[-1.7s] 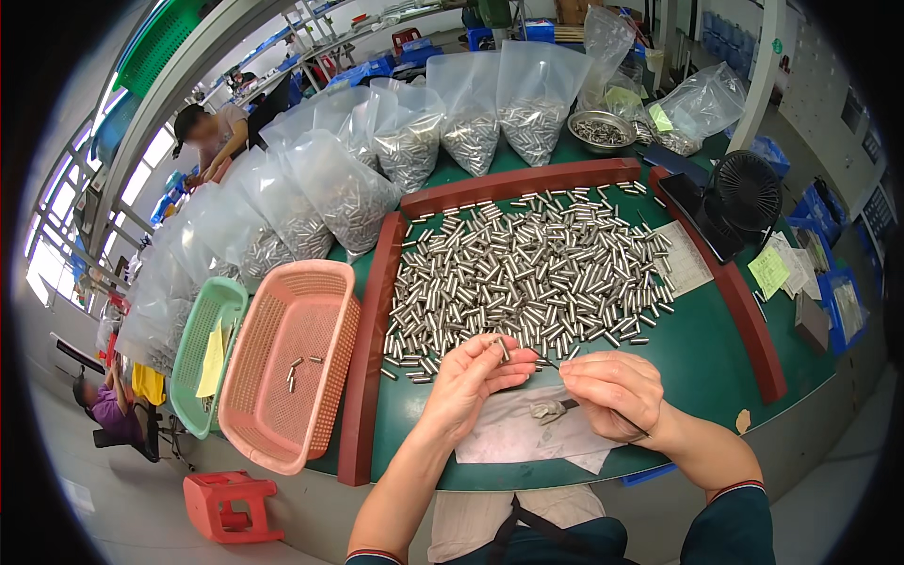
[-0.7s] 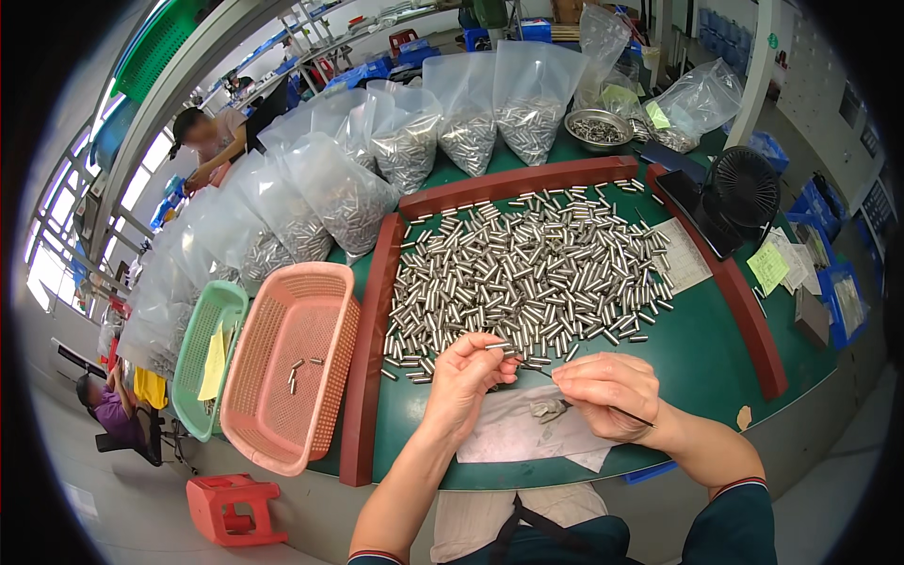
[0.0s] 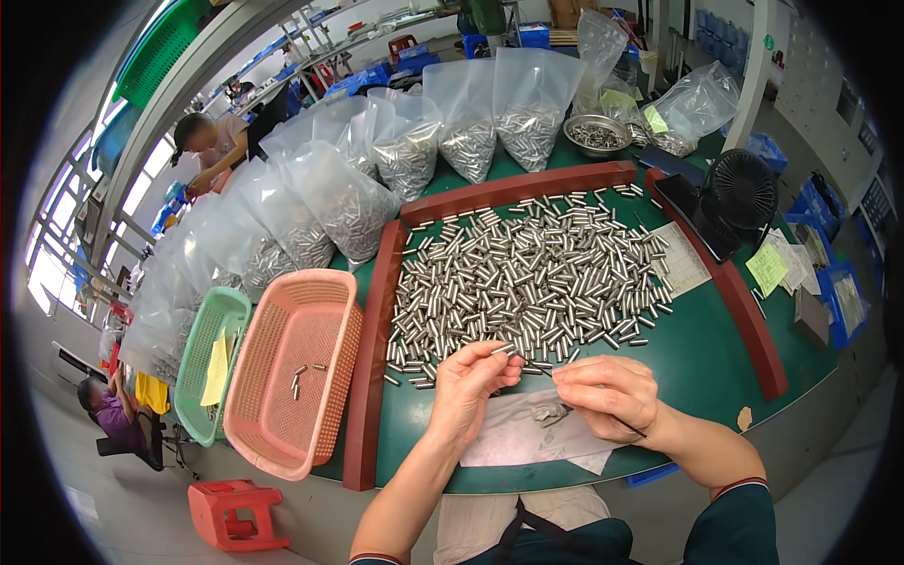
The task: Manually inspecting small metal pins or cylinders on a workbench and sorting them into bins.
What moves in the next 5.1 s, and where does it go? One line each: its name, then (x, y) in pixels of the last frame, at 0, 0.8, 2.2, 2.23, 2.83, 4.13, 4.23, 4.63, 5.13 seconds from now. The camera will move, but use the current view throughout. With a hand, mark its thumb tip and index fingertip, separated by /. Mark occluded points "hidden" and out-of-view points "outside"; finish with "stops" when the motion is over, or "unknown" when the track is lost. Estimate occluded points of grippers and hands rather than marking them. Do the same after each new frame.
small bunch of metal cylinders: (504, 350) (507, 349) (495, 339) (496, 339) (496, 340) (504, 356) (504, 351) (465, 337) (419, 493)
thin dark metal rod: (590, 398) (591, 400) (570, 413) (570, 412) (570, 414) (544, 423) (545, 418) (530, 418) (569, 413)
left hand: (496, 355)/(501, 343) (503, 359)/(504, 343) (478, 349)/(478, 336) (481, 351)/(480, 338) (485, 351)/(479, 339) (508, 364)/(504, 351) (507, 360)/(500, 346) (472, 342)/(469, 326) (417, 495)/(417, 483)
right hand: (559, 395)/(557, 388) (565, 390)/(557, 388) (547, 417)/(537, 414) (549, 415)/(540, 411) (550, 417)/(541, 410) (537, 430)/(525, 425) (539, 426)/(527, 422) (535, 444)/(527, 442) (578, 400)/(567, 403)

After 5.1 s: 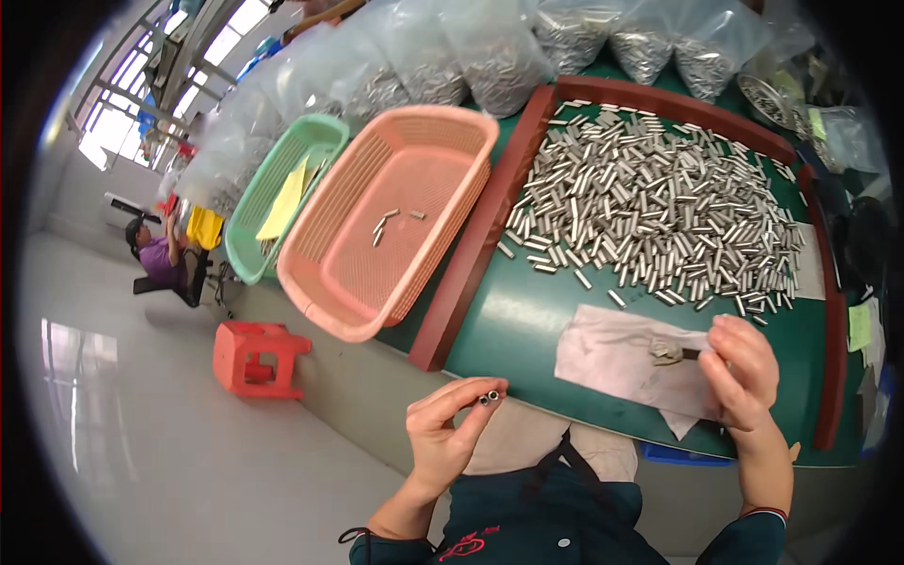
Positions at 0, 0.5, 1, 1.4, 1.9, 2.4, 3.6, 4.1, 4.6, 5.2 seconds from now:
small bunch of metal cylinders: (489, 397) (476, 406) (477, 401) (476, 404) (536, 413) hidden hidden hidden (483, 416) (477, 410)
thin dark metal rod: (700, 368) (727, 377) (732, 368) (729, 374) (720, 372) (725, 387) (729, 373) (731, 376) (735, 381) (737, 368)
left hand: (484, 398)/(491, 385) (469, 410)/(473, 397) (476, 407)/(479, 396) (477, 411)/(479, 398) (517, 416)/(529, 396) (574, 370)/(585, 358) (596, 357)/(585, 354) (583, 377)/(576, 368) (459, 398)/(484, 412) (458, 394)/(471, 416)
right hand: (699, 356)/(697, 355) (715, 344)/(710, 336) (720, 334)/(714, 327) (721, 338)/(712, 331) (706, 334)/(695, 323) (708, 353)/(701, 342) (710, 330)/(701, 321) (706, 334)/(704, 323) (716, 334)/(712, 329) (718, 323)/(713, 315)

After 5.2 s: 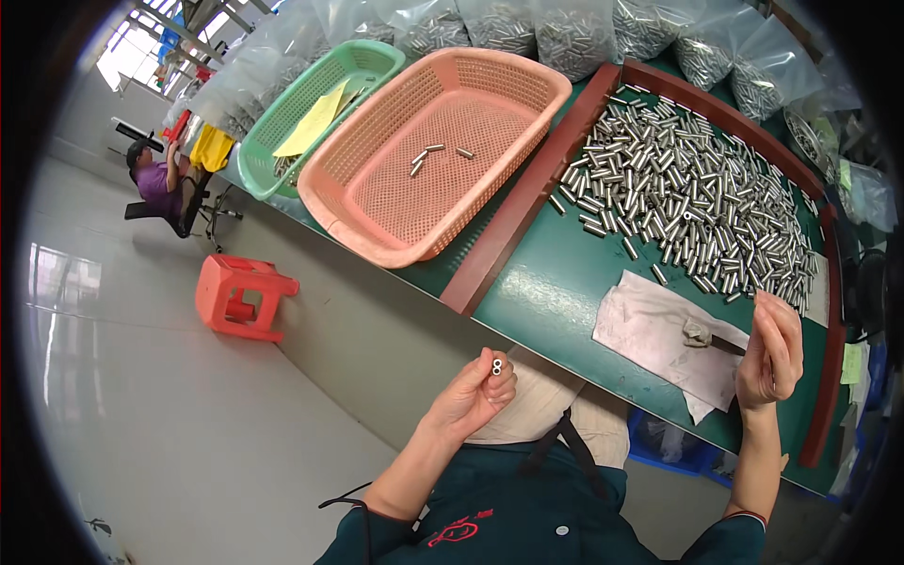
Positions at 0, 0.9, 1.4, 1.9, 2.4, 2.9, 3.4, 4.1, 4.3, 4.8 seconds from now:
small bunch of metal cylinders: (497, 367) (507, 375) (543, 400) (589, 365) (632, 328) stops
thin dark metal rod: (767, 360) (770, 351) (770, 355) (798, 392) (773, 397) (780, 390) stops
scraper blade with cloth-wrapped handle: (710, 339) (710, 339) (710, 339) (710, 339) (710, 339) (696, 342) (769, 328) (710, 329) stops
left hand: (479, 347)/(489, 373) (491, 357)/(508, 377) (538, 399)/(537, 389) (614, 342)/(610, 340) (620, 340)/(633, 321) (620, 336)/(632, 321) (618, 336)/(624, 317) stops
right hand: (753, 317)/(754, 305) (756, 310)/(757, 298) (756, 314)/(757, 302) (778, 405)/(786, 398) (752, 423)/(758, 407) (703, 366)/(708, 337) (783, 321)/(761, 299) (741, 274)/(704, 321) stops

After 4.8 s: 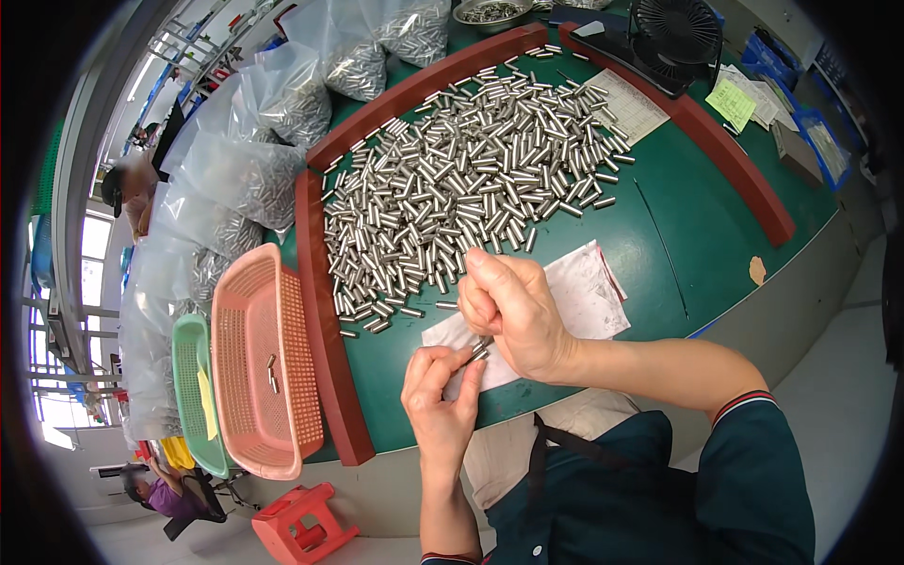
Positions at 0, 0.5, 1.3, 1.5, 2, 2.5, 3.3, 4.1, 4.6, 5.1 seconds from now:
small bunch of metal cylinders: (477, 350) (479, 351) (480, 354) (477, 355) (477, 351) (477, 353) (478, 356) (479, 354) (469, 347) (411, 379)
scraper blade with cloth-wrapped handle: (487, 331) (487, 330) (491, 334) (492, 335) (495, 337) (496, 336) hidden hidden (618, 269) hidden
left hand: (477, 366)/(462, 355) (477, 366)/(464, 354) (478, 367)/(466, 355) (476, 366)/(464, 354) (475, 363)/(463, 351) (474, 365)/(460, 352) (478, 368)/(464, 354) (477, 362)/(466, 351) (466, 359)/(461, 349) (402, 398)/(393, 386)
right hand: (469, 248)/(493, 312) (470, 250)/(493, 313) (461, 278)/(485, 333) (456, 283)/(480, 335) (469, 266)/(491, 321) (482, 259)/(501, 322) (480, 277)/(501, 336) (461, 290)/(483, 338) (567, 139)/(589, 190) (649, 162)/(652, 197)

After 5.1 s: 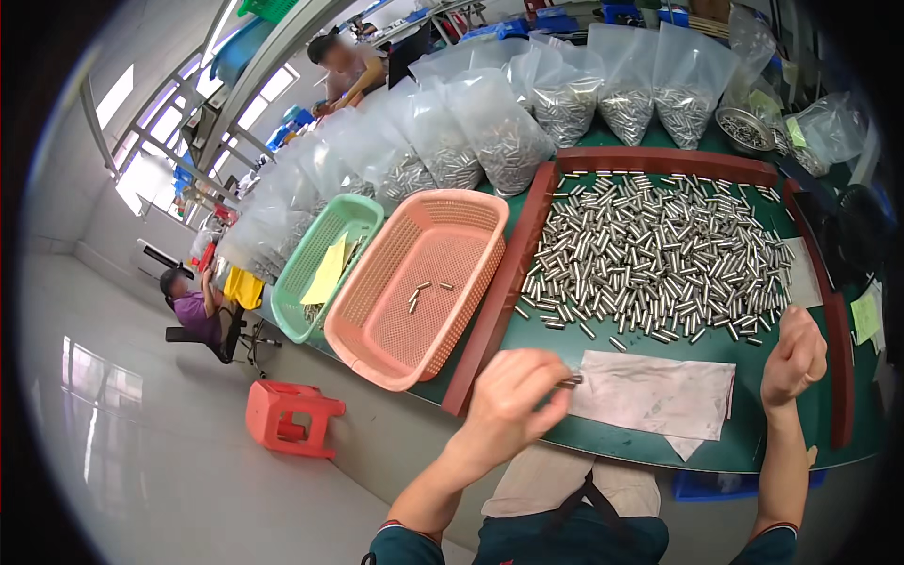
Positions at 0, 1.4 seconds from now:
left hand: (548, 390)/(555, 377) (435, 322)/(436, 310)
right hand: (798, 333)/(786, 357) (773, 351)/(773, 364)

